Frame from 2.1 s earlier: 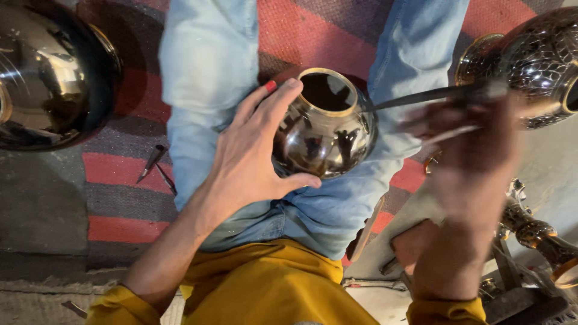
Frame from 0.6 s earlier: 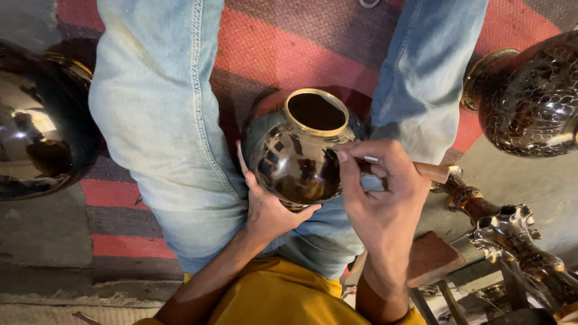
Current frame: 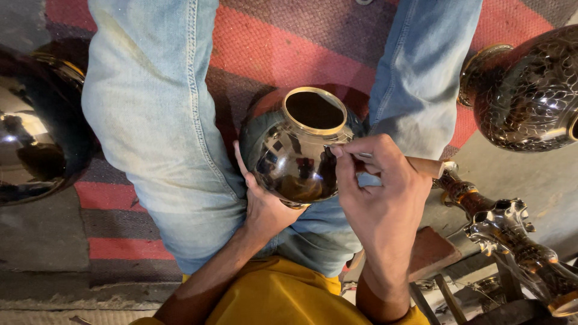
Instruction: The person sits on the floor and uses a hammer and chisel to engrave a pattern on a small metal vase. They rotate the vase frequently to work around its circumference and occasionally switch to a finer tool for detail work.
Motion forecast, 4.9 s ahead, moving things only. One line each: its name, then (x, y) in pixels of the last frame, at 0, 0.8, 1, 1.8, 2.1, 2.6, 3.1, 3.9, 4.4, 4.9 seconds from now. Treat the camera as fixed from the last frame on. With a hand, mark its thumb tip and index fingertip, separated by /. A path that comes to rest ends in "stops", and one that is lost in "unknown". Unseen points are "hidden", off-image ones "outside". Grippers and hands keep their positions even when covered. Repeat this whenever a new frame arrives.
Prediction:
small shiny dark metal vase with brass rim: (301, 147) (301, 145) (302, 144) (305, 140) (307, 138) (306, 136) (308, 127) (307, 124) (310, 121) (309, 114)
wooden-handled engraving chisel: (396, 162) (398, 164) (395, 170) (391, 188) (388, 193) (381, 206) (394, 180) (394, 178) (393, 176) (391, 174)
left hand: (315, 190)/(277, 155) (311, 189)/(247, 162) (312, 191)/(245, 161) (312, 183)/(240, 164) (311, 181)/(239, 161) (314, 180)/(241, 156) (313, 179)/(248, 142) (316, 178)/(250, 131) (318, 177)/(250, 121) (319, 175)/(251, 108)
right hand: (341, 151)/(349, 149) (343, 154)/(350, 153) (344, 161)/(351, 162) (340, 171)/(347, 169) (341, 175)/(344, 175) (338, 180)/(340, 183) (346, 160)/(351, 161) (347, 153)/(355, 156) stops

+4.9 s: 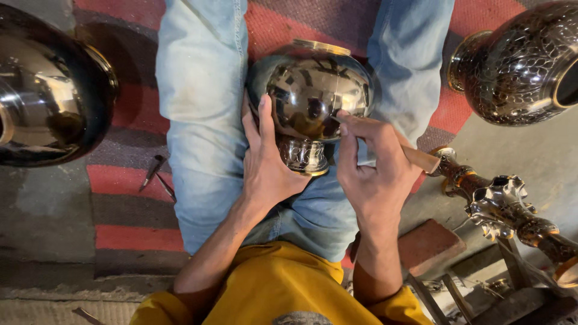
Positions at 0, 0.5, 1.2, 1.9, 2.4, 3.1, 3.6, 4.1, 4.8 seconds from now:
small shiny dark metal vase with brass rim: (310, 100) (310, 96) (312, 91) (312, 89) (311, 87) (313, 85) (311, 84) (312, 85) (306, 118)
wooden-handled engraving chisel: (388, 144) (384, 146) (377, 149) (365, 161) (362, 161) (352, 166) (348, 170) (344, 171) (388, 154)
left hand: (320, 162)/(255, 94) (322, 159)/(256, 86) (325, 158)/(256, 82) (326, 154)/(256, 77) (323, 152)/(259, 74) (321, 149)/(258, 72) (322, 149)/(258, 72) (322, 150)/(257, 71) (300, 165)/(246, 104)
right hand: (348, 124)/(353, 124) (345, 125)/(352, 128) (344, 120)/(350, 125) (340, 131)/(342, 138) (339, 130)/(340, 134) (331, 134)/(334, 142) (328, 134)/(332, 142) (324, 135)/(328, 144) (364, 140)/(376, 141)

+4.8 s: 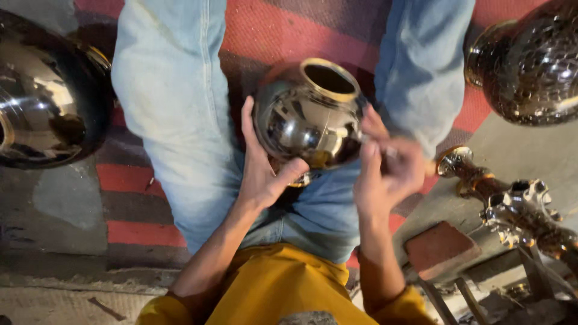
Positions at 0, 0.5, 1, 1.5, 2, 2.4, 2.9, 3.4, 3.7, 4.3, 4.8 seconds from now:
small shiny dark metal vase with brass rim: (311, 117) (309, 126) (309, 135) (310, 134) (314, 131) (314, 130) (315, 127) (316, 124) (315, 123) (315, 121) (313, 115)
wooden-handled engraving chisel: (397, 155) (387, 184) (401, 190) (398, 135) (399, 129) (402, 135) (402, 144) (399, 158) (393, 171) (387, 183) (389, 173)
left hand: (302, 166)/(250, 102) (316, 188)/(240, 123) (292, 190)/(238, 126) (293, 186)/(243, 122) (295, 184)/(247, 119) (295, 182)/(248, 118) (295, 179)/(249, 113) (297, 176)/(250, 108) (296, 173)/(249, 105) (296, 168)/(247, 99) (333, 180)/(258, 138)
right hand: (371, 139)/(385, 141) (362, 168)/(376, 172) (355, 173)/(367, 174) (346, 127)/(357, 124) (351, 125)/(357, 121) (352, 134)/(360, 130) (354, 137)/(358, 134) (348, 143)/(355, 142) (348, 155)/(352, 151) (344, 161)/(345, 160) (346, 153)/(348, 153)

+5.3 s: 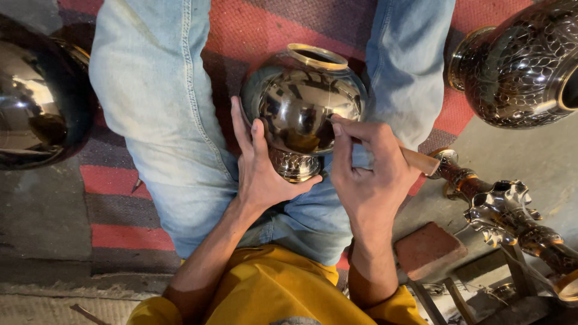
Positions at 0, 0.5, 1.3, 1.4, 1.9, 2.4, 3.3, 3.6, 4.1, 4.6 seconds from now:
small shiny dark metal vase with brass rim: (304, 107) (304, 105) (307, 98) (308, 96) (309, 88) (311, 83) (315, 74) (316, 70) (315, 68) (313, 61)
wooden-handled engraving chisel: (388, 146) (391, 149) (393, 149) (389, 151) (389, 142) (388, 141) (387, 143) (389, 138) (387, 139) (382, 133)
left hand: (320, 178)/(250, 121) (319, 177)/(251, 112) (323, 174)/(255, 96) (323, 174)/(256, 94) (326, 169)/(257, 81) (327, 166)/(261, 71) (333, 159)/(265, 58) (334, 157)/(265, 52) (329, 156)/(266, 48) (320, 139)/(257, 47)
right hand: (342, 126)/(348, 126) (342, 126)/(349, 128) (346, 125)/(350, 126) (345, 127)/(350, 126) (344, 119)/(350, 119) (344, 113)/(352, 113) (345, 111)/(349, 113) (348, 101)/(352, 105) (345, 104)/(349, 106) (344, 99)/(344, 102)

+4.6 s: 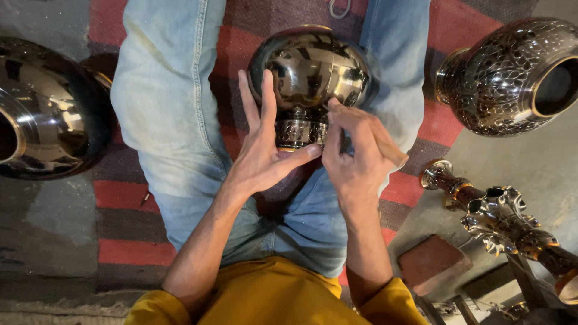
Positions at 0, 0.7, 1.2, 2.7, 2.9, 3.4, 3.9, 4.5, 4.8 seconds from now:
small shiny dark metal vase with brass rim: (309, 81) (309, 78) (309, 78) (301, 114) (294, 126) (292, 128) (291, 128) (300, 151) (302, 150)
wooden-handled engraving chisel: (369, 136) (365, 138) (361, 143) (355, 147) (344, 162) (398, 196) (391, 207) stops
left hand: (318, 151)/(258, 70) (319, 145)/(260, 63) (316, 145)/(258, 65) (296, 175)/(241, 99) (292, 180)/(231, 107) (288, 180)/(250, 90) (278, 176)/(286, 83) (289, 208)/(301, 135) (296, 202)/(283, 102)
right hand: (338, 113)/(338, 115) (333, 112)/(336, 115) (332, 118)/(335, 121) (328, 142)/(333, 142) (319, 161)/(325, 166) (374, 195)/(384, 193) (381, 139)/(382, 118) (387, 130)/(400, 116) (419, 149)/(425, 146)

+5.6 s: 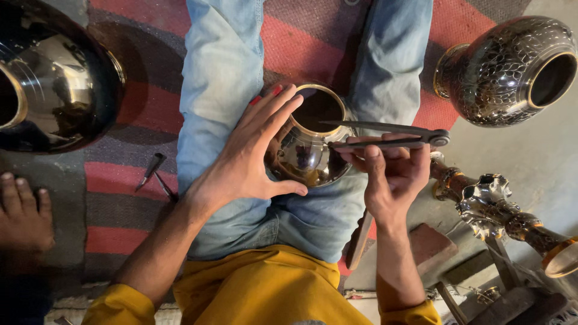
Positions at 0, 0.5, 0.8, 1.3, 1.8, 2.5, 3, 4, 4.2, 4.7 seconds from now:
wooden-handled engraving chisel: (388, 195) (388, 195) (388, 195) (388, 195) (388, 195) (388, 195) (389, 193) (455, 153) (408, 161) hidden
metal divider compass: (388, 135) (384, 136) (379, 137) (348, 137) (366, 130) (408, 122) (431, 118) (431, 118) (431, 118) (428, 124)
left hand: (304, 192)/(297, 96) (305, 193)/(299, 96) (306, 193)/(298, 94) (308, 194)/(296, 93) (316, 199)/(313, 113) (273, 194)/(287, 136) (299, 210)/(296, 144) (290, 199)/(301, 119) (290, 198)/(300, 116) (293, 194)/(295, 106)
right hand: (373, 146)/(390, 135) (368, 147)/(382, 136) (366, 147)/(374, 135) (352, 144)/(358, 132) (365, 150)/(370, 136) (401, 160)/(397, 164) (377, 180)/(378, 190) (432, 153)/(495, 141) (401, 163)/(421, 137) (431, 107)/(427, 117)

